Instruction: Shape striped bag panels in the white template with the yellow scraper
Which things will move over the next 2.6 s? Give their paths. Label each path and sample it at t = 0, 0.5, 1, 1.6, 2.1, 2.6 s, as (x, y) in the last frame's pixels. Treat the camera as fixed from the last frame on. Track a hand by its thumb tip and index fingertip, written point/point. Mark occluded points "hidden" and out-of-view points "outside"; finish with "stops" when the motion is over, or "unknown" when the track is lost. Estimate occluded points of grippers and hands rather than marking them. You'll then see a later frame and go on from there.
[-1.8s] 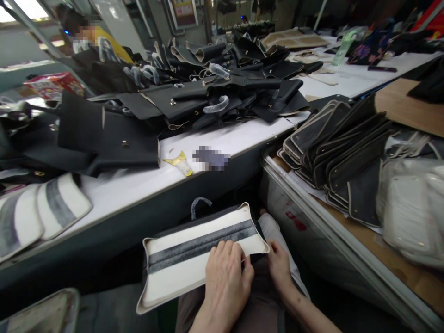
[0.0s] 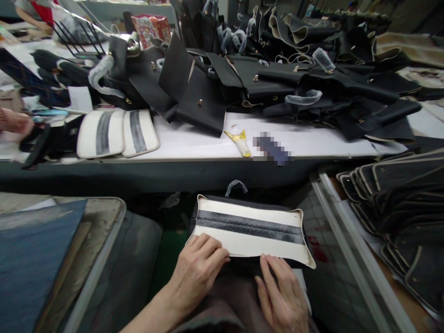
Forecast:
left hand: (226, 255)/(226, 261) (218, 258)/(220, 261) (222, 250)/(222, 256) (200, 251)/(201, 255) (201, 248)/(198, 240) (202, 247)/(188, 225)
right hand: (261, 278)/(263, 258) (257, 282)/(252, 264) (241, 278)/(236, 259) (236, 280)/(228, 260) (223, 275)/(214, 253) (220, 277)/(211, 252)

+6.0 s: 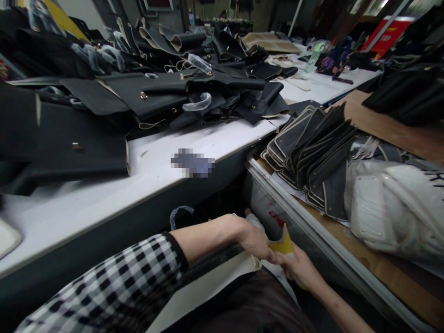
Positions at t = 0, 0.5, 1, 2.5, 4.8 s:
black bag with white striped panel: (201, 276) (200, 274) (200, 271) (197, 267) (193, 270)
yellow scraper: (283, 247) (279, 289) (270, 285) (253, 268) hidden
left hand: (279, 267)/(268, 260) (250, 263)/(269, 248) (249, 256)/(271, 250) (253, 248)/(250, 241) (229, 218)/(233, 221)
right hand: (280, 251)/(284, 259) (272, 281)/(278, 299) (263, 273)/(263, 291) (251, 262)/(253, 288) unknown

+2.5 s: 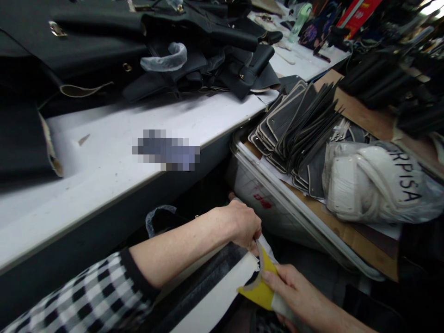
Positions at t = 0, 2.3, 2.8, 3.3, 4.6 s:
black bag with white striped panel: (194, 294) (191, 305) (191, 301) stops
yellow scraper: (268, 287) hidden hidden (243, 206) (245, 213)
left hand: (260, 256)/(254, 244) (232, 228)/(233, 225) (231, 228)/(231, 234) (234, 230)/(228, 211) (231, 227)/(226, 232)

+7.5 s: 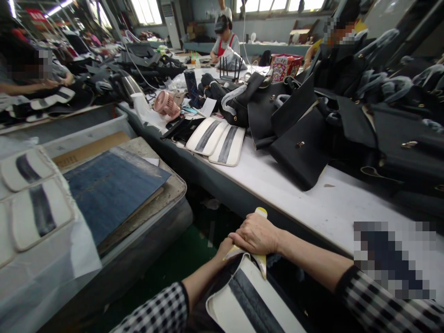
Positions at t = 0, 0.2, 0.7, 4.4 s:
black bag with white striped panel: (255, 307) (252, 306) (253, 311) outside
yellow scraper: (257, 246) (255, 246) (255, 248) (207, 323)
left hand: (245, 235)/(246, 236) (233, 240)/(240, 235) (244, 265)/(243, 257) (242, 250)/(259, 254)
right hand: (230, 236)/(244, 242) (229, 235)/(243, 242) (230, 236)/(243, 244) (202, 292)/(186, 301)

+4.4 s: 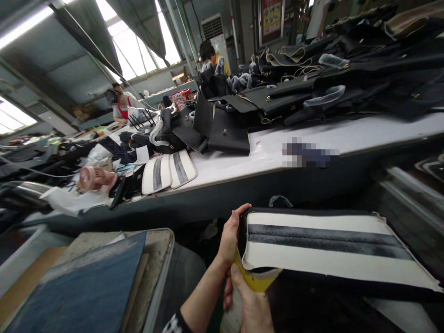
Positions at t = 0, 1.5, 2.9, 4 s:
black bag with white striped panel: (323, 245) (332, 246) (330, 239) (299, 240)
yellow scraper: (252, 280) (249, 287) hidden (307, 194)
left hand: (232, 209)/(248, 206) (253, 214)/(257, 206) (258, 207)/(259, 207) (241, 247)/(237, 230)
right hand: (231, 264)/(228, 289) (231, 278)/(229, 273) unknown

